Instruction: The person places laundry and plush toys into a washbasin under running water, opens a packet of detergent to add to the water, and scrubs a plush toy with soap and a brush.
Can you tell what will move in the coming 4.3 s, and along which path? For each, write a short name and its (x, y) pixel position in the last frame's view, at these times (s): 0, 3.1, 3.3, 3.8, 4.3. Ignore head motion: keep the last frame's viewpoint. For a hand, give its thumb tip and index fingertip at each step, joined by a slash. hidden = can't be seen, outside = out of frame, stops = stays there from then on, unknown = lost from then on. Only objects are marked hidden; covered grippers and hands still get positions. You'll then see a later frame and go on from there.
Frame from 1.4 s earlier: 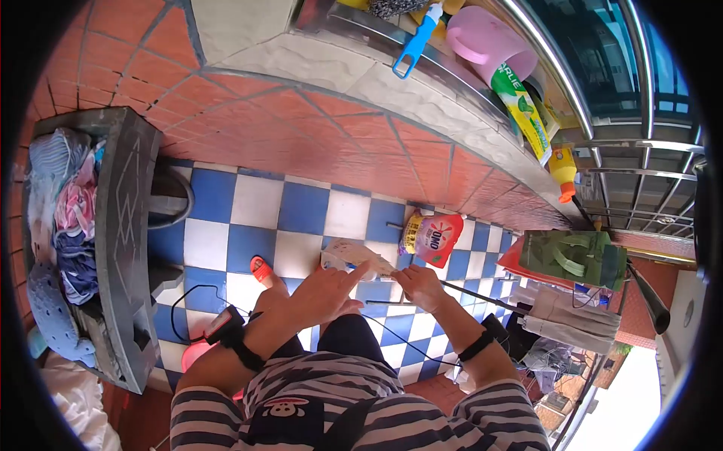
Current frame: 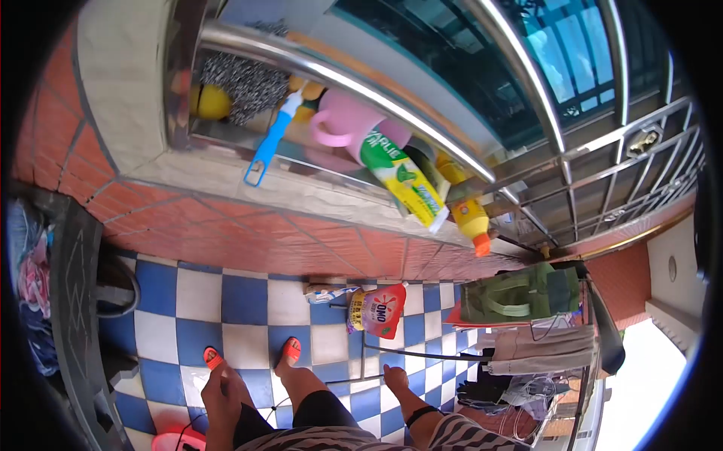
small red detergent packet: hidden (533, 231) (546, 248) (476, 281) (312, 330)
left hand: (230, 380)/(223, 363) (352, 319)/(347, 305) (352, 319)/(348, 306) (349, 321)/(348, 308) (188, 439)/(171, 424)
right hand: (383, 365)/(387, 371) (532, 231)/(534, 231) (548, 242)/(547, 247) (483, 311)/(480, 312) (302, 335)/(304, 328)

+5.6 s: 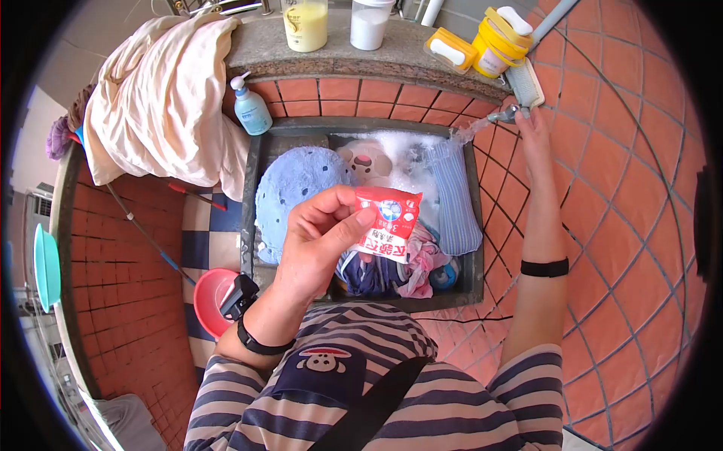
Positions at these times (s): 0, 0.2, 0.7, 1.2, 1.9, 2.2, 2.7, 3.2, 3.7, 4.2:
small red detergent packet: (385, 223) (360, 182) (353, 175) (318, 173) (291, 174) (299, 166) (314, 175) (305, 206) (344, 220) (428, 255)
blue striped pillow: (454, 197) (454, 197) (454, 197) (454, 197) (450, 192) (447, 184) (460, 178) stops
left hand: (367, 213)/(375, 207) (347, 175)/(350, 168) (355, 188)/(352, 165) (320, 188)/(316, 156) (291, 184)/(287, 161) (299, 174)/(296, 154) (308, 183)/(304, 163) (305, 217)/(296, 187) (334, 216)/(336, 196) (411, 226)/(422, 204)
right hand: (515, 105)/(527, 98) (514, 102)/(525, 100) (517, 119)/(523, 116) (515, 120)/(523, 115) (444, 205)/(460, 178) (445, 206)/(447, 179) (505, 150)/(507, 147) (519, 123)/(517, 123) (437, 149)/(430, 131) (461, 235)/(462, 228)

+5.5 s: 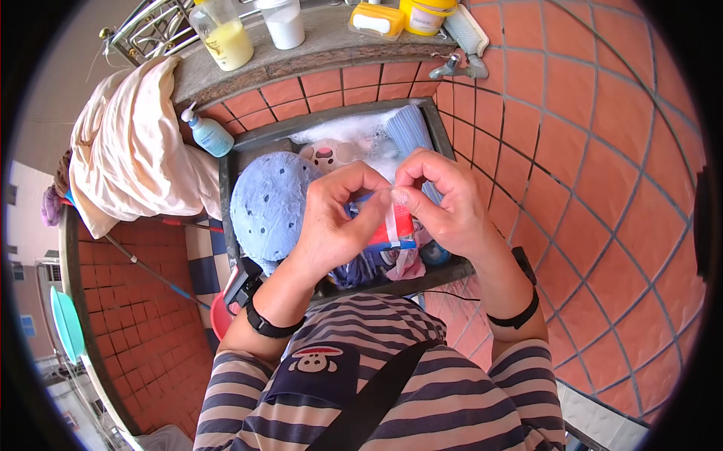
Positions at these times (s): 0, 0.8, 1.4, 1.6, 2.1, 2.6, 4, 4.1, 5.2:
small red detergent packet: (387, 223) (393, 192) (394, 173) (403, 169) (402, 151) (394, 151) (383, 144) (382, 148) (391, 176)
left hand: (386, 192)/(386, 191) (393, 164)/(394, 173) (377, 154)/(382, 161) (385, 157)/(387, 159) (389, 160)/(386, 155) (381, 146)/(383, 150) (362, 191)/(380, 196) (359, 194)/(377, 199) (358, 195)/(350, 179)
right hand: (399, 190)/(406, 184) (408, 169)/(413, 168) (408, 146)/(404, 148) (412, 139)/(413, 141) (413, 129)/(415, 132) (410, 120)/(405, 125) (384, 130)/(403, 143) (384, 134)/(403, 149) (407, 162)/(412, 178)

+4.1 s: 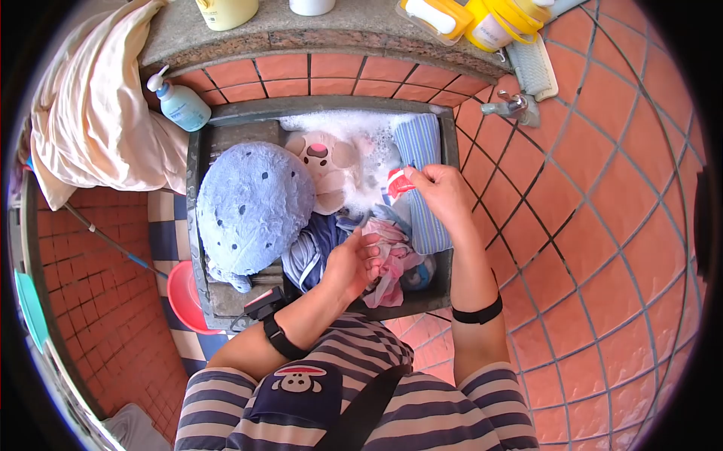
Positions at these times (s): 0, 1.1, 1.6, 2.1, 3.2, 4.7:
small red detergent packet: (400, 183) (402, 220) (393, 243) (388, 220) (375, 289) outside
left hand: (357, 225)/(376, 236) (362, 244)/(356, 221) (377, 233)/(375, 226) (360, 222)/(360, 213) (348, 304)/(358, 303) outside
right hand: (408, 168)/(424, 189) (425, 207)/(427, 230) (426, 220)/(425, 248) (439, 236)/(434, 230) (468, 259)/(460, 257) outside

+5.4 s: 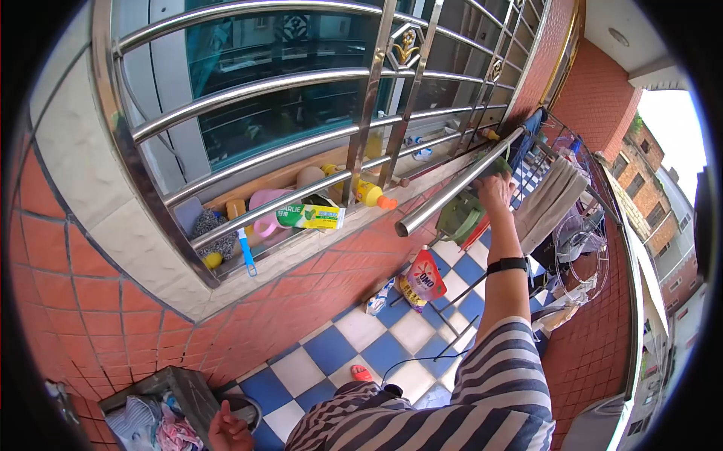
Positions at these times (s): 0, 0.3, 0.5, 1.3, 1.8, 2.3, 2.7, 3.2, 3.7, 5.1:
left hand: (216, 411)/(224, 402) (187, 447)/(188, 436) outside unknown
right hand: (480, 180)/(486, 179) (466, 209)/(467, 206) (260, 356)/(259, 352) outside outside outside outside/(129, 450) outside/(133, 440) outside/(122, 437) outside/(132, 447)

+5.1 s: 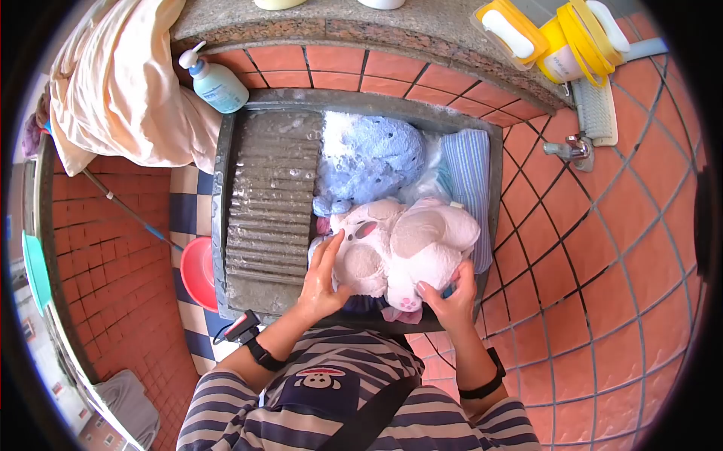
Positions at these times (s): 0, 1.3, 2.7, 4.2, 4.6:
pale pink plush bear: (401, 250) (409, 236) (431, 241) (443, 230) (416, 207)
left hand: (348, 281)/(340, 228) (386, 211)/(385, 197) (440, 191)/(429, 165) (419, 289)/(410, 236) (408, 243)/(386, 195)
right hand: (425, 278)/(450, 262) (533, 184)/(565, 176) (452, 231)/(452, 221) (453, 236)/(474, 229) (411, 170)/(429, 157)

